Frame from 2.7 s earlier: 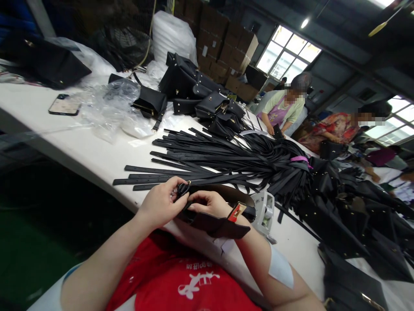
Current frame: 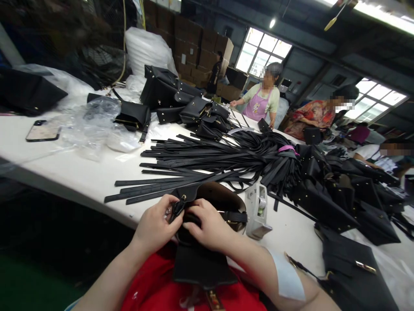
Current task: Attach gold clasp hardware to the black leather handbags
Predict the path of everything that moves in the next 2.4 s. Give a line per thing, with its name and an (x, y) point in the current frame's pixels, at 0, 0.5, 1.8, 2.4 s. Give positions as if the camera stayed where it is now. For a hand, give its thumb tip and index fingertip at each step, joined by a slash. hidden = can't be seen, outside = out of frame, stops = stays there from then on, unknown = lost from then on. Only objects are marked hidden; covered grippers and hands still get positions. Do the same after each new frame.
black leather handbag: (208, 220) (195, 219) (200, 213) (198, 216)
left hand: (182, 212)/(179, 206) (184, 237)/(178, 249) (191, 204)/(194, 201) (196, 200)/(192, 203)
right hand: (185, 225)/(185, 216) (199, 204)/(199, 207) (214, 213)/(209, 209) (211, 215)/(205, 210)

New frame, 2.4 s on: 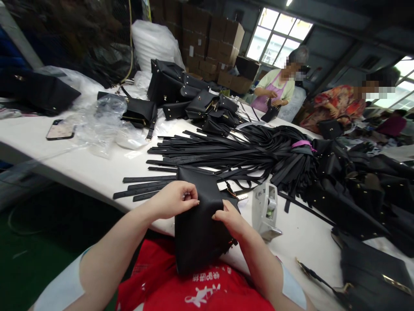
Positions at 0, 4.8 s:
black leather handbag: (201, 218) (361, 193)
left hand: (199, 201)/(194, 203) (156, 208)/(161, 208)
right hand: (214, 217)/(208, 212) (239, 215)/(236, 205)

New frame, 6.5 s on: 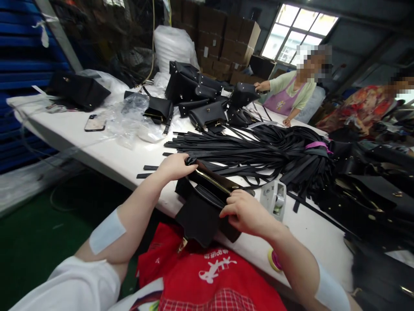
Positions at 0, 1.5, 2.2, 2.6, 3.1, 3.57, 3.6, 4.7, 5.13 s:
black leather handbag: (208, 200) (226, 210) (225, 207) (229, 200) (232, 197) (237, 201) (237, 202) (245, 207) (250, 206)
left hand: (198, 167)/(189, 168) (197, 188)/(198, 190) (198, 183)/(197, 184) (199, 179)/(196, 182) (224, 191)/(225, 191) (244, 183)/(244, 182) (245, 184)/(245, 182) (254, 179)/(249, 185) (262, 182)/(258, 191)
right hand: (231, 216)/(222, 221) (204, 194)/(208, 195) (206, 195)/(207, 198) (239, 260)/(212, 238) (240, 200)/(235, 209) (244, 201)/(243, 212) (244, 201)/(242, 212) (246, 197)/(249, 206) (252, 194)/(252, 205)

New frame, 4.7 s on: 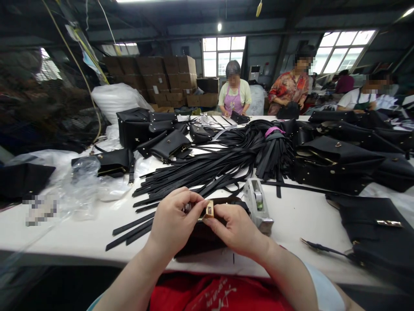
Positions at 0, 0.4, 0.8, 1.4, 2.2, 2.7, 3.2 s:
black leather handbag: (207, 232) (210, 228) (211, 226) (219, 224) (198, 229) (205, 250) (206, 248)
left hand: (204, 200)/(203, 208) (210, 200)/(211, 211) (211, 202)/(214, 205) (211, 206)/(212, 213) (145, 215)/(145, 212) (159, 221)/(161, 219) (165, 215)/(171, 212)
right hand: (206, 221)/(213, 228) (211, 214)/(217, 223) (214, 205)/(217, 212) (216, 195)/(216, 210) (210, 264)/(202, 291) (194, 291)/(195, 267) (188, 297)/(181, 266)

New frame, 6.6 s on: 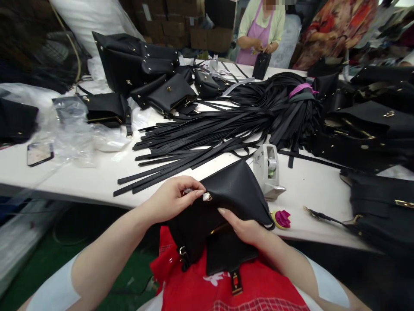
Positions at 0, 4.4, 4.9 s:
black leather handbag: (171, 94) (162, 95) (178, 128)
right hand: (227, 220)/(225, 211) (151, 100)/(154, 103) (198, 113)/(194, 112)

